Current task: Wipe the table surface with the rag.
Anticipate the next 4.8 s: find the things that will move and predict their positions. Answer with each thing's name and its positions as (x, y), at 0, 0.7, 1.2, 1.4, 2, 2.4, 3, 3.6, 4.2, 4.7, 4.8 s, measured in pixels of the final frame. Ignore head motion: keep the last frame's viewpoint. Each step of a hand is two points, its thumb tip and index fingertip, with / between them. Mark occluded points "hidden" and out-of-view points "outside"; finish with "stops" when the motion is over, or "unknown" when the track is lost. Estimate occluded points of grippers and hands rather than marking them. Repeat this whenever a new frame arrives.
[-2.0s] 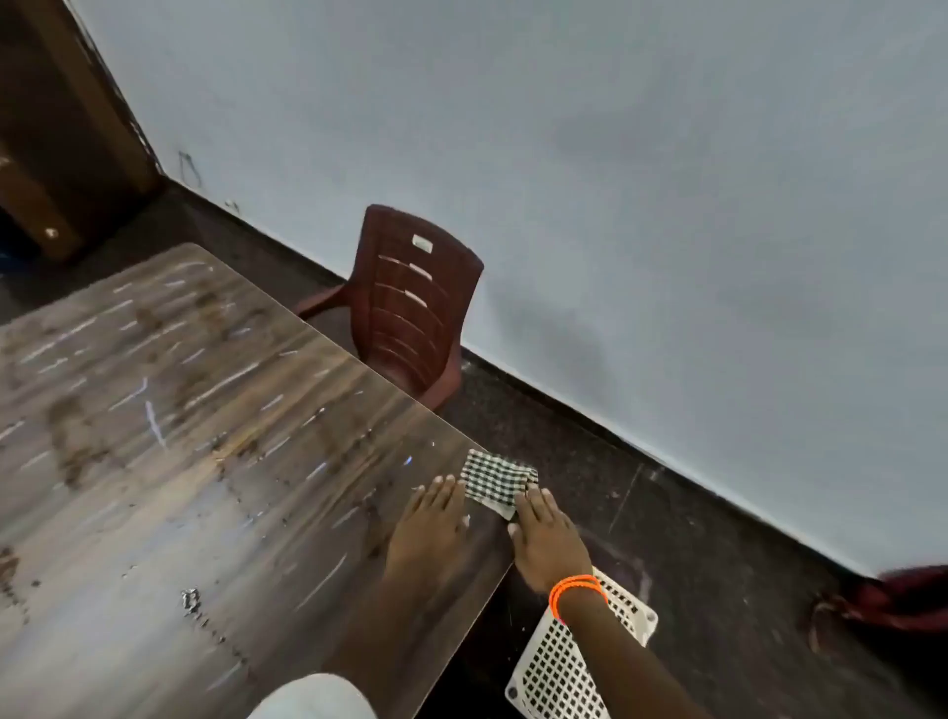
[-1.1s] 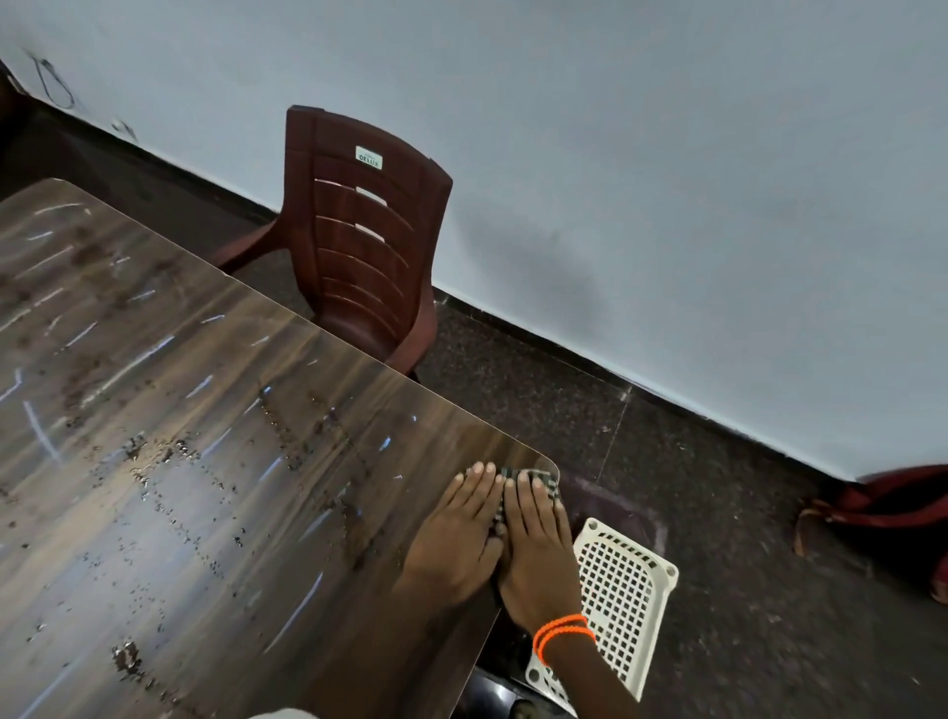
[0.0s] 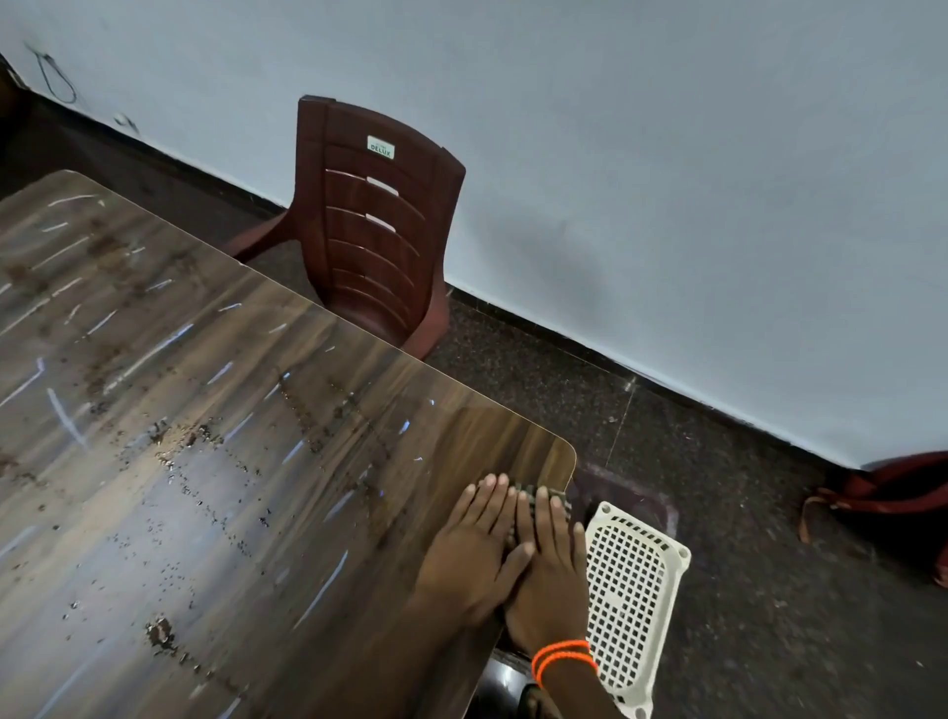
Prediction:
green and white checkered rag: (523, 513) (444, 575) (482, 544) (408, 615) (416, 526) (315, 708) (425, 654) (483, 624) outside (307, 631) (263, 667)
left hand: (528, 543)/(514, 489) (451, 617)/(428, 553) (488, 573)/(458, 517) (417, 654)/(381, 595) (425, 550)/(391, 502) outside/(291, 687) (444, 693)/(399, 626) (512, 664)/(463, 590) outside (293, 674)/(276, 604) (255, 717)/(237, 642)
right hand: (514, 559)/(528, 502) (427, 631)/(438, 561) (476, 585)/(485, 525) (407, 676)/(400, 596) (417, 570)/(417, 508) outside/(306, 688) (435, 687)/(435, 622) (496, 648)/(501, 586) outside (315, 678)/(318, 595) outside/(272, 633)

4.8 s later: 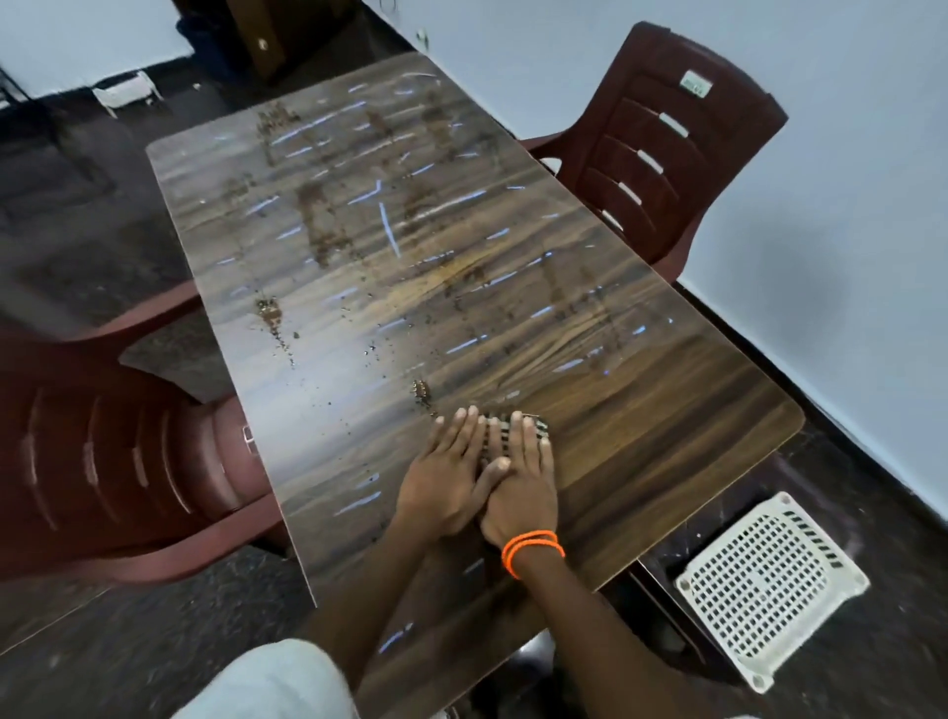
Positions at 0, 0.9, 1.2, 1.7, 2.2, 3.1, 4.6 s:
green and white checkered rag: (501, 440) (488, 554) (436, 642) (508, 612) (452, 632) (357, 662) (399, 505)
left hand: (501, 462)/(481, 418) (485, 598)/(467, 526) (435, 717)/(415, 624) (505, 665)/(474, 591) (460, 687)/(427, 610) outside/(341, 634) (382, 534)/(383, 474)
right hand: (488, 486)/(501, 427) (480, 591)/(495, 536) (424, 689)/(435, 626) (502, 643)/(520, 585) (452, 663)/(465, 603) (340, 697)/(368, 640) (395, 527)/(418, 484)

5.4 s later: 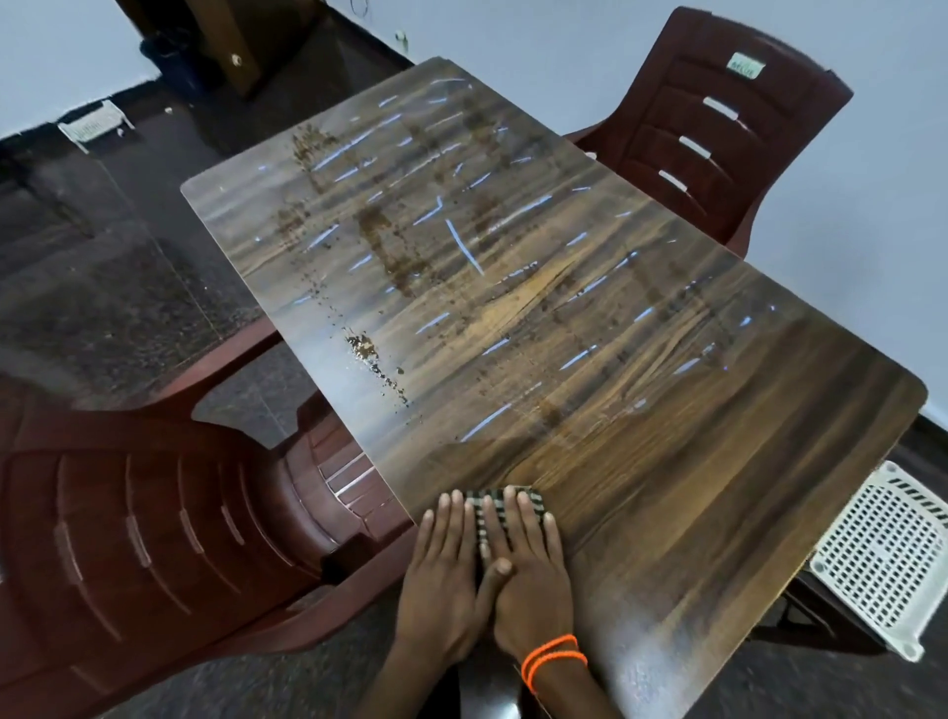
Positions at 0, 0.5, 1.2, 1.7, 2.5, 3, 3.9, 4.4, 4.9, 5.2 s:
green and white checkered rag: (493, 522) (406, 420) (462, 395) (380, 410) (529, 381) (538, 445) (516, 389) (643, 367) (574, 374) (666, 407)
left hand: (503, 559)/(468, 509) (398, 444)/(385, 407) (455, 412)/(443, 376) (370, 435)/(361, 394) (519, 397)/(512, 363) (529, 474)/(527, 419) (501, 415)/(495, 374) (642, 381)/(626, 345) (571, 395)/(554, 357) (672, 427)/(645, 389)
right hand: (489, 558)/(490, 504) (396, 451)/(409, 407) (452, 425)/(470, 384) (366, 437)/(381, 398) (514, 405)/(538, 375) (525, 474)/(550, 442) (500, 419)/(521, 377) (626, 392)/(653, 363) (554, 406)/(577, 364) (653, 437)/(674, 399)

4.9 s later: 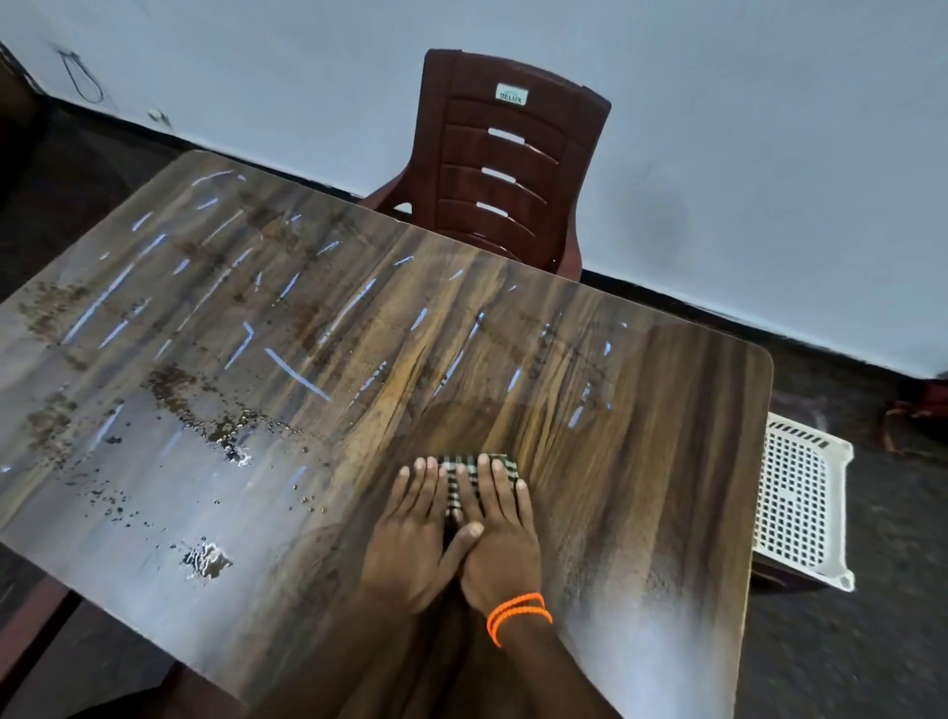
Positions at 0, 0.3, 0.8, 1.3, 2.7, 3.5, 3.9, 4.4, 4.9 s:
green and white checkered rag: (468, 486) (571, 481) (499, 382) (519, 452) (601, 408) (505, 334) (612, 381) (630, 315) (546, 307)
left hand: (473, 522)/(441, 472) (585, 511)/(544, 466) (497, 397)/(471, 371) (525, 486)/(498, 435) (609, 433)/(581, 390) (505, 346)/(480, 322) (622, 401)/(595, 363) (642, 316)/(617, 295) (550, 318)/(524, 295)
right hand: (461, 529)/(467, 471) (571, 518)/(576, 466) (491, 405)/(500, 367) (513, 490)/(523, 440) (594, 439)/(610, 400) (499, 352)/(504, 319) (606, 413)/(619, 378) (627, 331)/(644, 300) (537, 321)/(545, 298)

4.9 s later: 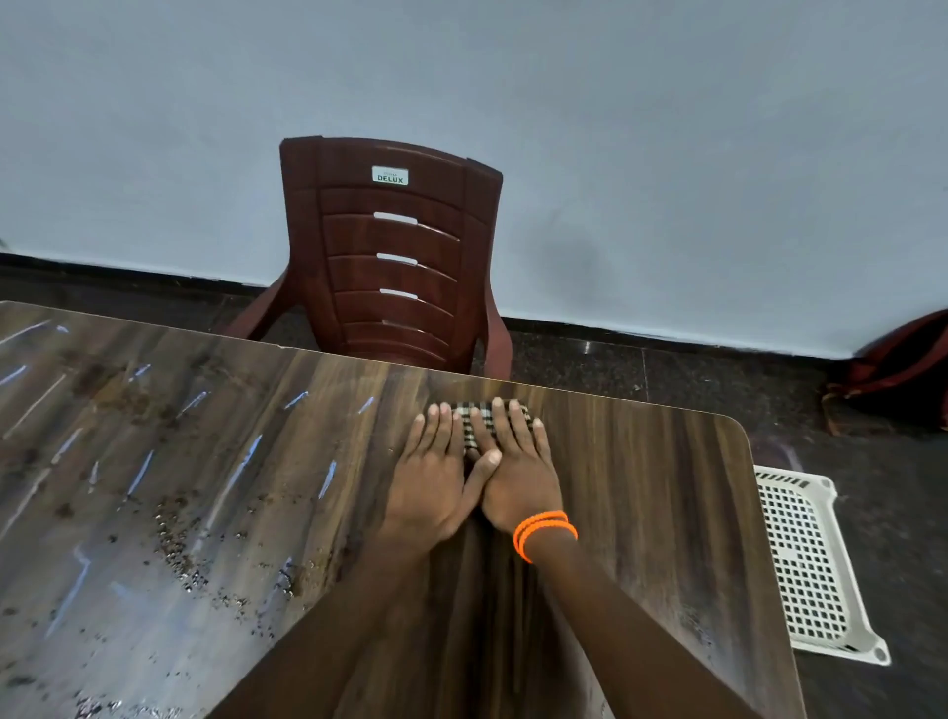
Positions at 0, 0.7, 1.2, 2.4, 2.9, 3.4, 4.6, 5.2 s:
green and white checkered rag: (483, 430) (633, 407) (470, 387) (320, 435) (331, 566) (321, 491) (224, 644) outside
left hand: (492, 453)/(454, 415) (662, 418)/(620, 378) (467, 399)/(448, 363) (305, 459)/(289, 419) (335, 617)/(297, 556) (312, 519)/(291, 474) (205, 693)/(180, 641) outside
right hand: (477, 453)/(479, 414) (629, 425)/(650, 387) (464, 402)/(474, 360) (320, 454)/(321, 408) (336, 598)/(336, 544) (323, 518)/(328, 462) (216, 684)/(218, 606) outside/(301, 708)

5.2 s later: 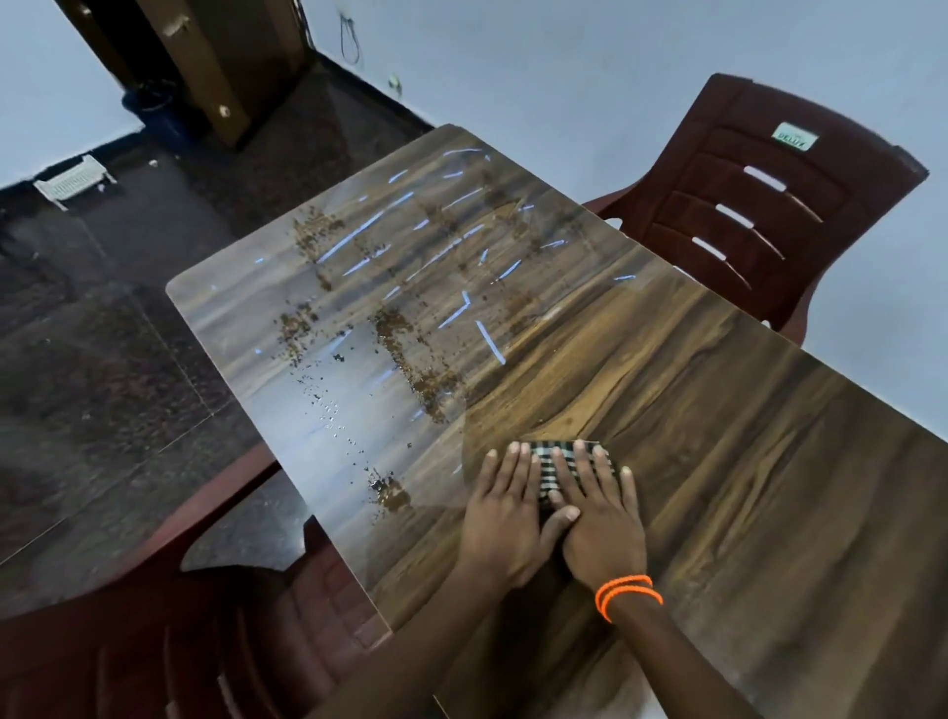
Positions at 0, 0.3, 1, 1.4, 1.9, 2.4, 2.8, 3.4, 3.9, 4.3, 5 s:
green and white checkered rag: (558, 471) (505, 413) (505, 520) (442, 443) (376, 532) (427, 527) (395, 583) (383, 509) (290, 469) (353, 465) (277, 459)
left hand: (572, 506)/(531, 456) (504, 428)/(478, 394) (517, 561)/(476, 507) (435, 466)/(410, 429) (374, 571)/(347, 521) (418, 557)/(393, 514) (381, 628)/(371, 548) (347, 542)/(367, 468) (235, 487)/(297, 435) (307, 476)/(356, 429) (230, 494)/(270, 450)
right hand: (562, 503)/(564, 459) (505, 436)/(507, 395) (510, 553)/(511, 502) (442, 471)/(445, 426) (375, 571)/(374, 514) (419, 560)/(430, 510) (387, 620)/(404, 559) (376, 540)/(399, 495) (279, 495)/(314, 460) (341, 485)/(385, 460) (260, 483)/(299, 458)

